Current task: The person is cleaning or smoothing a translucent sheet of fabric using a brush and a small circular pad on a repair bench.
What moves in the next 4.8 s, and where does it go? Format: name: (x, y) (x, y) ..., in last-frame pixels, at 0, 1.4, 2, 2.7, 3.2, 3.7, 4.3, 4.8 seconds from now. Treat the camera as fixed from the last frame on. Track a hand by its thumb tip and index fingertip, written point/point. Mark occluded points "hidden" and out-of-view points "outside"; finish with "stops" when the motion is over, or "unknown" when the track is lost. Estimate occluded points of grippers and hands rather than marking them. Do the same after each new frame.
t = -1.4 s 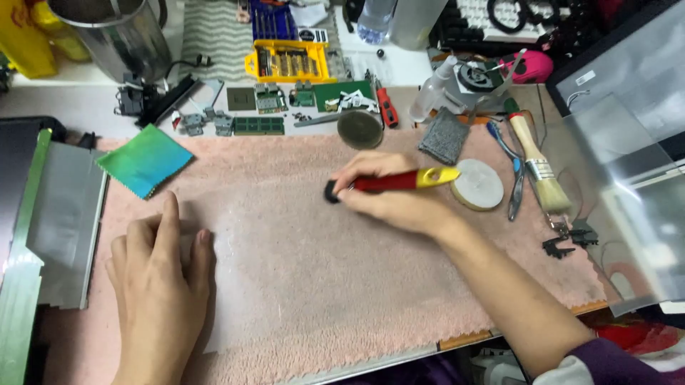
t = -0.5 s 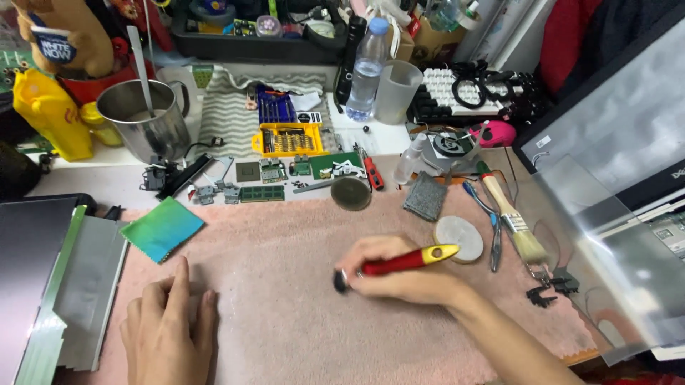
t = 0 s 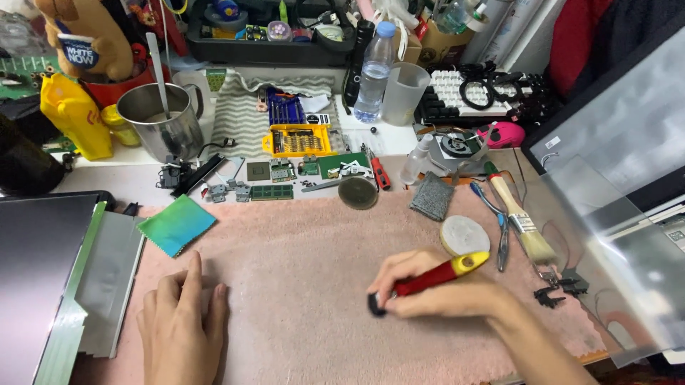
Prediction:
red and yellow handled brush: (428, 280) (440, 290) (430, 256) (427, 255) (450, 249) (445, 256) (460, 278) (462, 316)
left hand: (223, 294)/(198, 254) (221, 293)/(198, 252) (223, 293)/(198, 254) (223, 296)/(197, 258) (221, 295)/(196, 257) (221, 294)/(195, 256) (392, 384)/(392, 357) outside/(389, 354)
right hand: (393, 311)/(383, 313) (389, 302)/(380, 296) (389, 281)/(378, 278) (380, 274)/(373, 272) (405, 274)/(397, 270) (396, 263)/(388, 262) (411, 288)/(401, 287) (412, 318)/(403, 316)

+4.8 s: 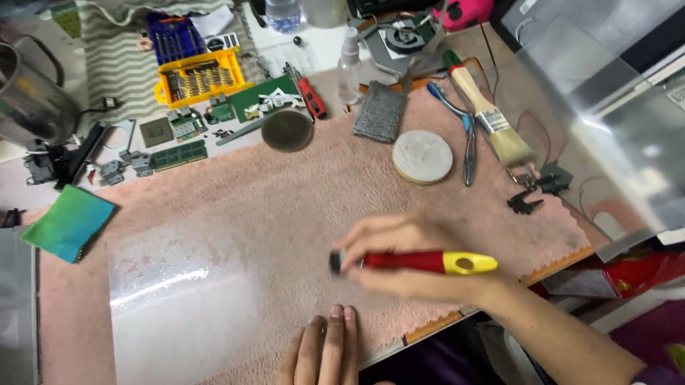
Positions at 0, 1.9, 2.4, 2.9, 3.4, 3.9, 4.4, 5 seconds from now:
red and yellow handled brush: (413, 261) (388, 215) (294, 255) (176, 193) (99, 185) (108, 239) (325, 147) (247, 200)
right hand: (355, 276)/(344, 276) (324, 218)/(321, 220) (231, 277)/(218, 272) (131, 245)/(120, 232) (91, 240)/(92, 229) (96, 279)/(94, 274) (293, 185)/(297, 178) (206, 238)/(208, 236)

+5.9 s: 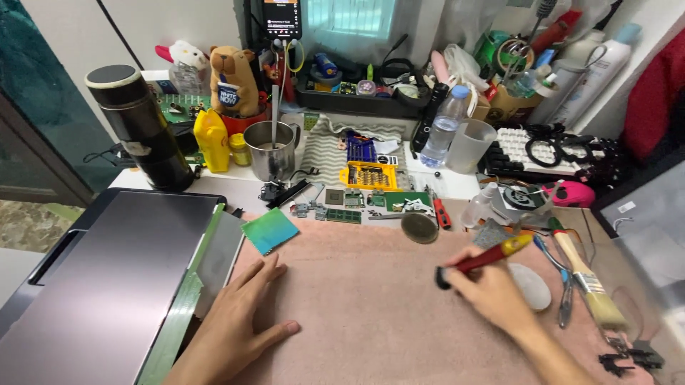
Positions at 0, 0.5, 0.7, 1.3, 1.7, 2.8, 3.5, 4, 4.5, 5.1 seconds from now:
red and yellow handled brush: (484, 259) (416, 269) (331, 278) (408, 272) (506, 271) (468, 282) (324, 299) (405, 294) (512, 291) (309, 318)
left hand: (298, 328)/(279, 258) (302, 329)/(289, 264) (302, 342)/(285, 264) (301, 340)/(287, 268) (300, 339)/(293, 281) (297, 348)/(286, 275) (283, 304)/(290, 281) (280, 302)/(287, 281) (282, 313)/(286, 286) (278, 308)/(288, 277)
right hand: (444, 273)/(446, 273) (379, 279)/(379, 278) (299, 293)/(299, 288) (372, 287)/(378, 286) (470, 283)/(470, 281) (425, 294)/(430, 296) (297, 314)/(297, 311) (367, 310)/(371, 313) (473, 302)/(474, 299) (278, 337)/(280, 331)

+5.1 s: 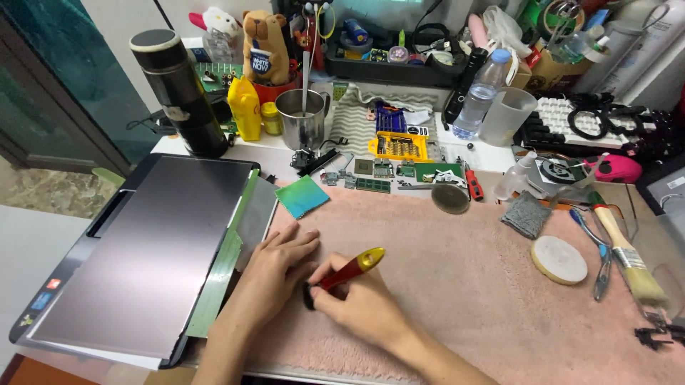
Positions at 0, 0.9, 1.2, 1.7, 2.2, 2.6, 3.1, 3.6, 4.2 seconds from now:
red and yellow handled brush: (342, 276) (511, 268) (361, 282) (503, 284) (500, 278) (349, 298) (600, 304) (594, 260) (576, 266)
left hand: (312, 266)/(320, 239) (328, 280)/(324, 239) (324, 279)/(325, 242) (322, 282)/(322, 240) (325, 281)/(325, 240) (323, 279)/(325, 239) (323, 279)/(327, 242) (311, 245)/(307, 224) (318, 247)/(325, 234)
right hand: (313, 291)/(315, 286) (459, 275)/(460, 272) (327, 294)/(328, 289) (452, 293)/(455, 292) (441, 290)/(446, 286) (318, 314)/(319, 306) (535, 306)/(545, 310) (572, 265)/(591, 267) (554, 260)/(575, 243)

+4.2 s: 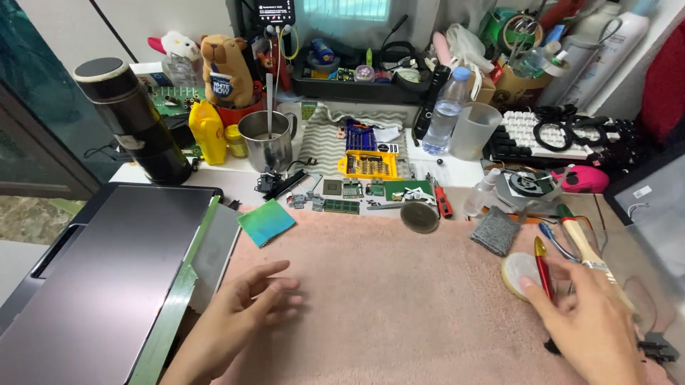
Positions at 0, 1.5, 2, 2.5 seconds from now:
left hand: (281, 283)/(291, 266) (271, 276)/(273, 261) unknown
right hand: (527, 283)/(548, 264) (462, 291)/(456, 278) (465, 288)/(459, 281) (446, 250)/(450, 230)

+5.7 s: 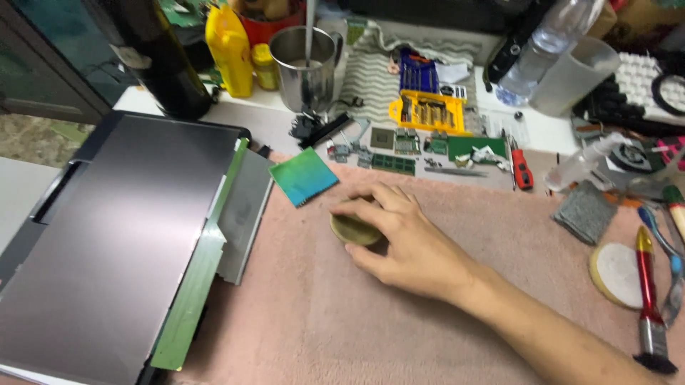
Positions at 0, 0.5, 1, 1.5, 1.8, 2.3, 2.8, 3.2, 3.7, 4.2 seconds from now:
olive-brown round pad: (356, 224) (336, 228) (329, 243) (350, 237) (339, 250) (349, 240) (340, 236) (337, 249) (328, 296) (351, 335)
left hand: (61, 336)/(129, 287) (331, 323)/(338, 299) (327, 315)/(337, 299) (332, 307)/(334, 298) (332, 306)/(334, 297) (331, 315)/(330, 286) (332, 320)/(314, 203) (332, 325)/(311, 202) (325, 337)/(330, 231) (307, 378)/(334, 231)
right hand: (352, 249)/(330, 212) (325, 254)/(312, 221) (323, 267)/(307, 249) (349, 255)/(322, 242) (348, 264)/(320, 258) (341, 262)/(326, 239) (335, 263)/(317, 247) (333, 280)/(315, 260) (333, 325)/(312, 309) (360, 362)/(331, 348)

